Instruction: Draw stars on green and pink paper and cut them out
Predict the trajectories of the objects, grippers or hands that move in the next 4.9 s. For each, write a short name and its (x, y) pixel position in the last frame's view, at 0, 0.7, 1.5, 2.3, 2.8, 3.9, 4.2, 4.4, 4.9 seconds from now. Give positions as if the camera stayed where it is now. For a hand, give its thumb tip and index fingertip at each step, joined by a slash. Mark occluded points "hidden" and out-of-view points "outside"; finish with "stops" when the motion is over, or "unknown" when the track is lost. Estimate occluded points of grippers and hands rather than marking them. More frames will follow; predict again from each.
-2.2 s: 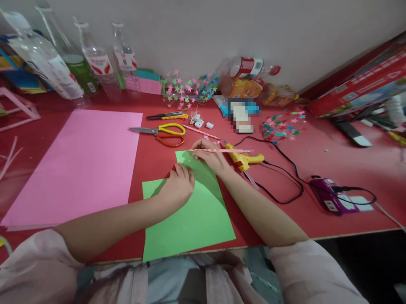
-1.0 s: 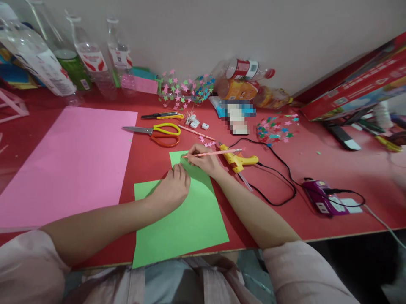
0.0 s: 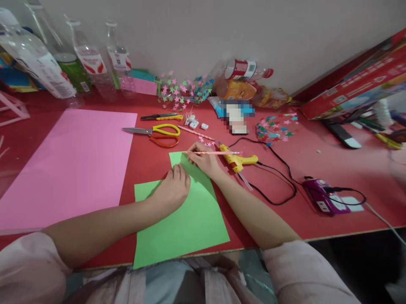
pink pencil: (213, 153) (215, 155) (215, 157) (208, 159) (212, 158) (211, 160) (211, 161) (211, 159) (220, 152)

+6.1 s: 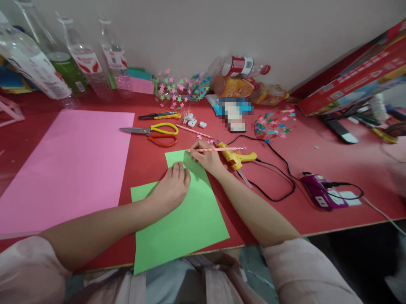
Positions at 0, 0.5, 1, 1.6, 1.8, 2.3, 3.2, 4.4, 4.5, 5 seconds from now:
pink pencil: (215, 149) (217, 150) (218, 150) (216, 152) (214, 154) (213, 155) (217, 154) (224, 144) (222, 151) (223, 150)
right hand: (190, 150)/(193, 153) (191, 152)/(194, 154) (192, 153)/(196, 155) (190, 153)/(192, 155) (187, 153)/(191, 155) (188, 153)/(191, 155) (194, 152)/(196, 153) (197, 142)/(199, 148) (195, 150)/(198, 149) (196, 153)/(199, 154)

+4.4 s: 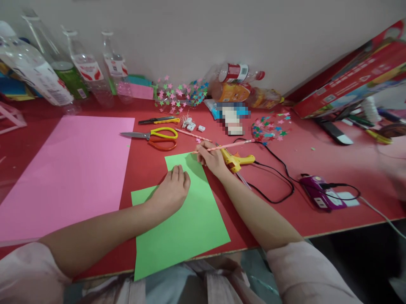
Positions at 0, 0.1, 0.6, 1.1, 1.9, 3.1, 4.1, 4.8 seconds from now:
pink pencil: (223, 147) (221, 154) stops
left hand: (181, 186)/(185, 172) (180, 185)/(184, 173) (180, 181)/(186, 175) (193, 188)/(190, 169) stops
right hand: (196, 146)/(199, 151) (194, 153)/(197, 153) (195, 156)/(198, 158) (195, 156)/(198, 157) (196, 153)/(198, 155) (197, 155)/(200, 157) (194, 154)/(197, 157) (198, 153)/(201, 156)

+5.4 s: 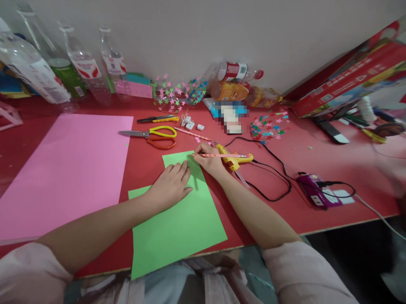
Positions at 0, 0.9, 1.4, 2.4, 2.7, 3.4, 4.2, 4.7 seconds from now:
pink pencil: (219, 155) (226, 148) (215, 158) (203, 160) stops
left hand: (191, 186)/(189, 168) (190, 186)/(189, 169) (190, 202)/(191, 181) (180, 200)/(175, 179) stops
right hand: (195, 154)/(198, 156) (199, 143)/(201, 149) (192, 155)/(190, 153) (178, 164)/(181, 165) (178, 165)/(181, 166) (179, 161)/(183, 162) (181, 163)/(186, 164) (181, 164)/(184, 166)

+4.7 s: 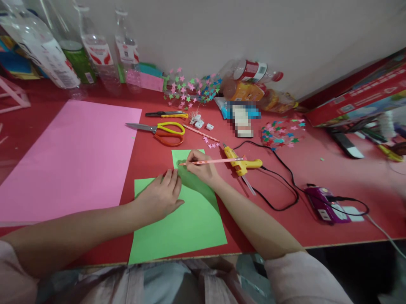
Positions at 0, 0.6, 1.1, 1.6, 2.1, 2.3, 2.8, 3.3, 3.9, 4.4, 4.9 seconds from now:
pink pencil: (213, 161) (210, 164) (212, 166) (213, 164) (213, 166) (212, 168) (208, 169) (209, 167) (213, 162) (218, 165) (217, 160)

